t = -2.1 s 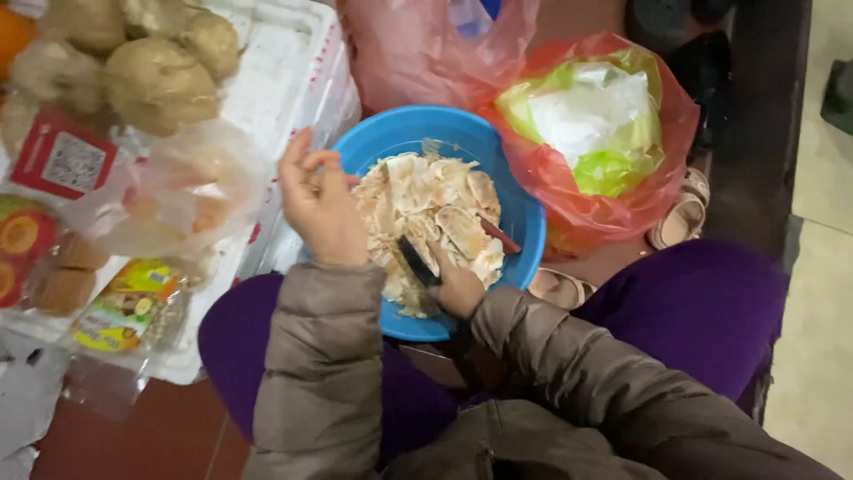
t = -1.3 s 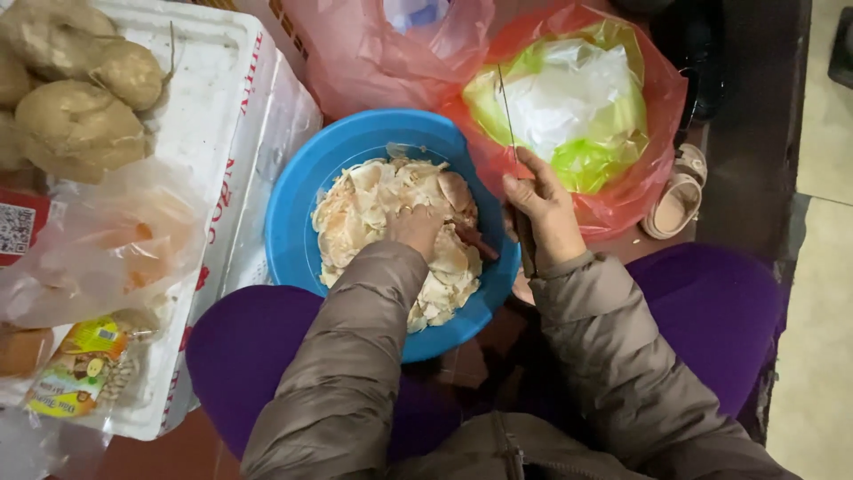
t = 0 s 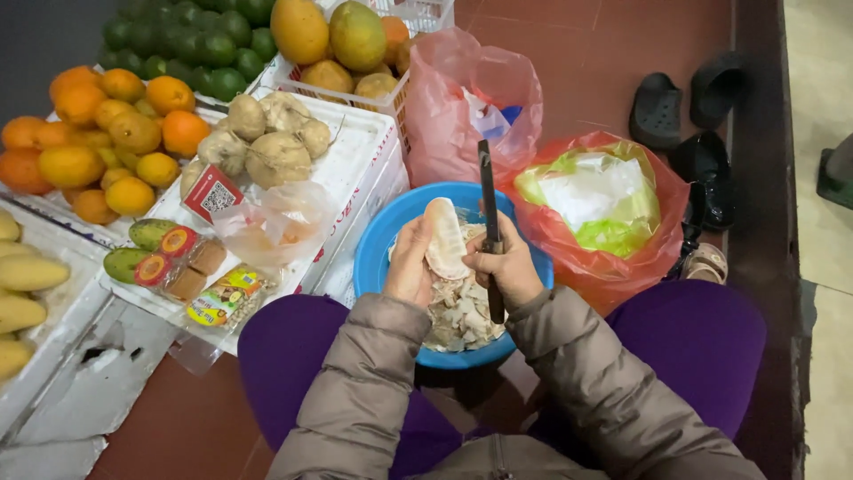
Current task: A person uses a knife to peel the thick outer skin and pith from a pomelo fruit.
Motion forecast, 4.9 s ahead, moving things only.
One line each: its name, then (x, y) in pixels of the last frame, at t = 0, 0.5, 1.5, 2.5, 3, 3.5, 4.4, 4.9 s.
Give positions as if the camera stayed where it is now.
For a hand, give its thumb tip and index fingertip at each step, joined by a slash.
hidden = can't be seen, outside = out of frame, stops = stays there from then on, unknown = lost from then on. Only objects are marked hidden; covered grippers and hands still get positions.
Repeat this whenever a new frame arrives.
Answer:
knife with dark blade: (492, 229) (481, 274) (447, 284) (439, 262) (446, 268) (484, 258) (468, 302) (468, 302)
pomelo segment: (445, 239) (423, 235) (410, 224) (437, 229) (427, 228) stops
left hand: (430, 217)/(435, 215) (414, 209)/(433, 207) (386, 199)/(416, 196) (416, 203)/(424, 213) (408, 197)/(420, 202) (417, 203)/(443, 209) (411, 202)/(439, 199) (416, 205)/(444, 204)
right hand: (463, 259)/(479, 207) (488, 288)/(480, 252) (442, 300)/(438, 246) (436, 279)/(438, 224) (457, 288)/(449, 231) (479, 239)/(470, 197) (439, 245)/(440, 235) (480, 208)/(477, 203)

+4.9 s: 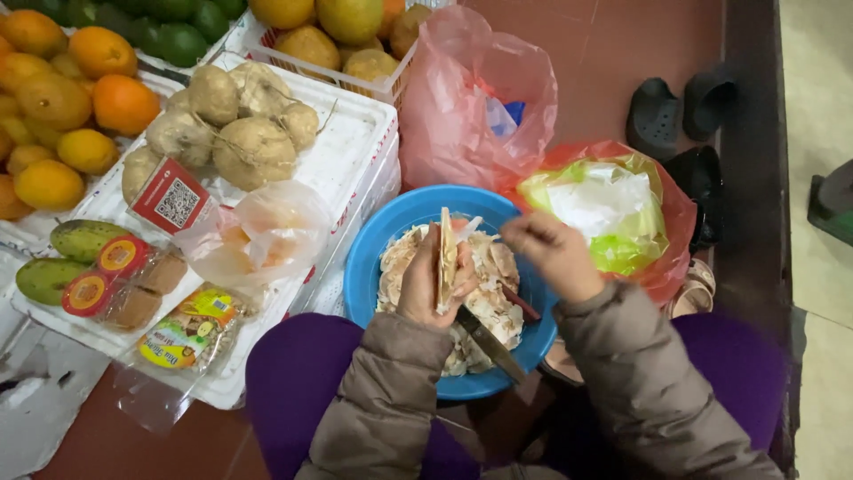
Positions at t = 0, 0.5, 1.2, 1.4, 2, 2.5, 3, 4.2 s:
pomelo segment: (445, 260) (452, 261) (454, 261) (455, 263) (458, 259) (452, 253) (452, 254) (393, 238)
left hand: (431, 225)/(464, 226) (441, 227)/(464, 233) (445, 225)/(459, 236) (446, 226)/(457, 238) (449, 231)/(467, 223) (447, 230)/(465, 214) (448, 228)/(460, 219) (362, 227)/(370, 199)
right hand: (505, 233)/(501, 227) (459, 227)/(462, 216) (466, 226)/(464, 220) (466, 227)/(461, 221) (488, 223)/(485, 220) (485, 225)/(482, 176) (479, 221)/(484, 219) (437, 252)/(436, 257)

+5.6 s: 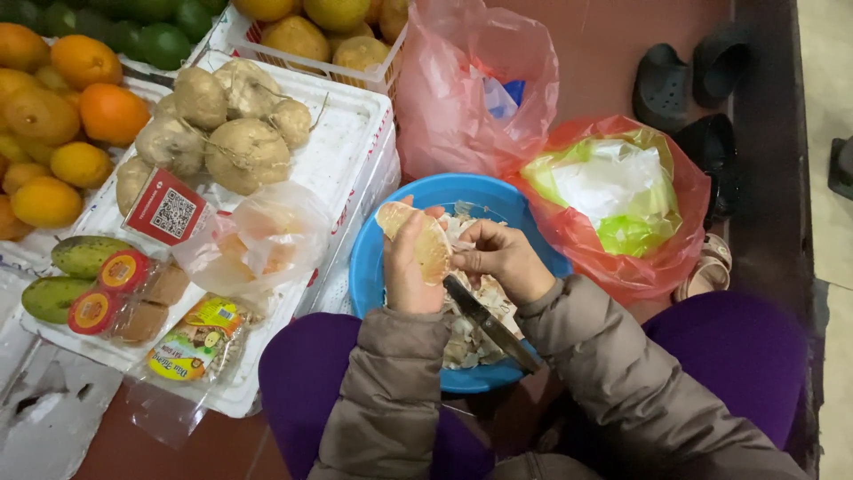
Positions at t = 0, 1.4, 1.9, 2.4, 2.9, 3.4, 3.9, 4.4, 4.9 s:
pomelo segment: (420, 241) (440, 244) (441, 251) (440, 257) (417, 249) (424, 241) (480, 234) (464, 239) (461, 244)
left hand: (410, 213)/(405, 198) (453, 222)/(441, 197) (447, 225)/(448, 202) (447, 235)/(455, 211) (408, 224)/(412, 201) (411, 207)/(405, 195) (443, 220)/(454, 227) (446, 210)/(451, 200) (446, 214)/(459, 216)
right hand: (453, 262)/(460, 252) (469, 231)/(477, 234) (479, 252)/(480, 235) (519, 190)/(527, 192) (486, 250)/(487, 253) (472, 259)/(471, 225) (510, 214)/(516, 169) (471, 229)/(474, 211) (478, 219)/(471, 222)

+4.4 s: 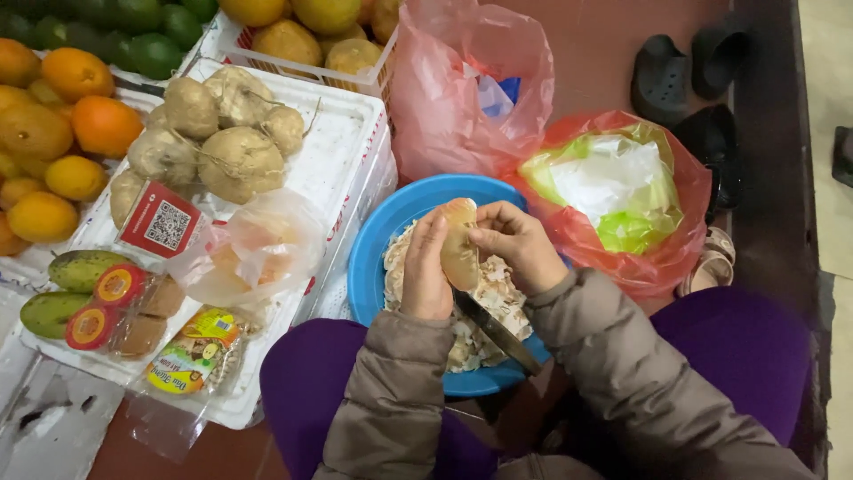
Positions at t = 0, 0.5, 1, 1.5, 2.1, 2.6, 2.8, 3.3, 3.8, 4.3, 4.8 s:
pomelo segment: (460, 244) (458, 249) (440, 238) (438, 241) (444, 247) (444, 246) (449, 246) (456, 245) (458, 245) (457, 243) (463, 256)
left hand: (441, 215)/(446, 205) (441, 219)/(454, 220) (426, 216)/(419, 201) (414, 215)/(419, 207) (420, 220)/(426, 216) (421, 215)/(426, 208) (427, 216)/(432, 208) (437, 214)/(439, 202) (440, 218)/(439, 202) (442, 223)/(440, 204) (446, 221)/(460, 214)
right hand: (467, 233)/(470, 215) (473, 223)/(467, 226) (467, 249)/(469, 219) (450, 262)/(450, 251) (460, 265)/(453, 253) (472, 238)/(469, 226) (467, 222)/(463, 200) (476, 217)/(472, 210) (479, 220)/(475, 217) stops

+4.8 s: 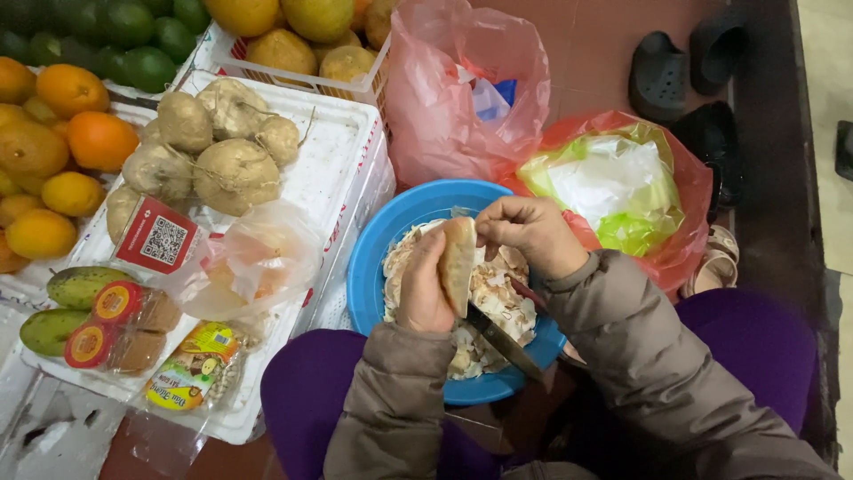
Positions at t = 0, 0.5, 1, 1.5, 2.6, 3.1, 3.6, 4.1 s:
pomelo segment: (458, 264) (464, 261) (460, 258) (424, 246) (434, 255) (445, 256) (402, 249) (415, 248)
left hand: (440, 229)/(454, 222) (440, 228)/(457, 224) (440, 231)/(462, 219) (408, 219)/(411, 207) (426, 216)/(420, 215) (445, 224)/(454, 227) (387, 226)/(401, 205) (394, 224)/(413, 201)
right hand: (479, 229)/(473, 228) (475, 226)/(474, 226) (480, 228)/(480, 230) (448, 279)/(459, 275) (482, 268)/(482, 187) (492, 219)/(488, 210) (509, 218)/(510, 216) (491, 259)/(489, 229)

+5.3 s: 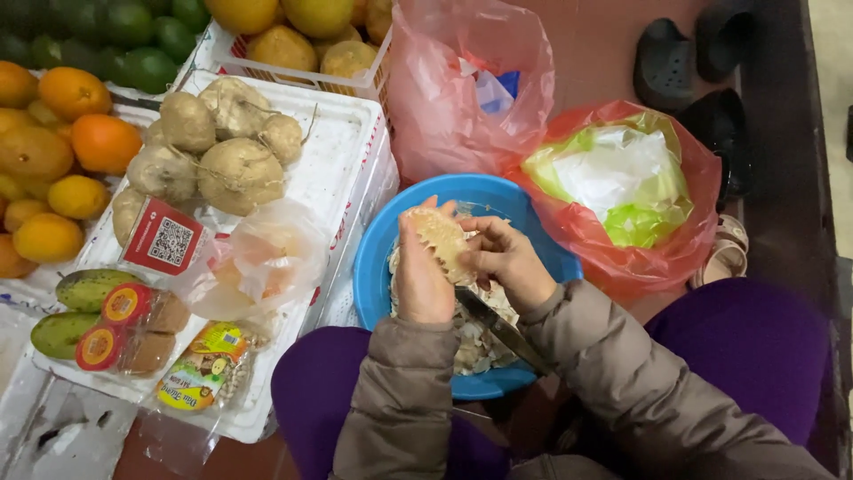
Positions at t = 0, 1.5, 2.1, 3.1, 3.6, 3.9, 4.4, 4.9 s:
knife with dark blade: (504, 331) (521, 321) (505, 300) (477, 287) (454, 282) (521, 246) (501, 297) (468, 287)
pomelo segment: (441, 244) (417, 247) (424, 239) (432, 246) (444, 249) (445, 256) (434, 250) (443, 255)
left hand: (401, 217)/(427, 196) (367, 217)/(415, 217) (381, 204)/(424, 237) (384, 211)/(415, 250) (409, 215)/(426, 245) (408, 209)/(435, 241) (396, 212)/(424, 249) (419, 209)/(437, 238)
right hand: (462, 260)/(463, 228) (505, 323)/(496, 263) (503, 321)/(491, 238) (471, 310)/(456, 241) (461, 303)/(439, 246) (529, 236)/(511, 192) (497, 323)/(485, 243) (465, 306)/(447, 244)

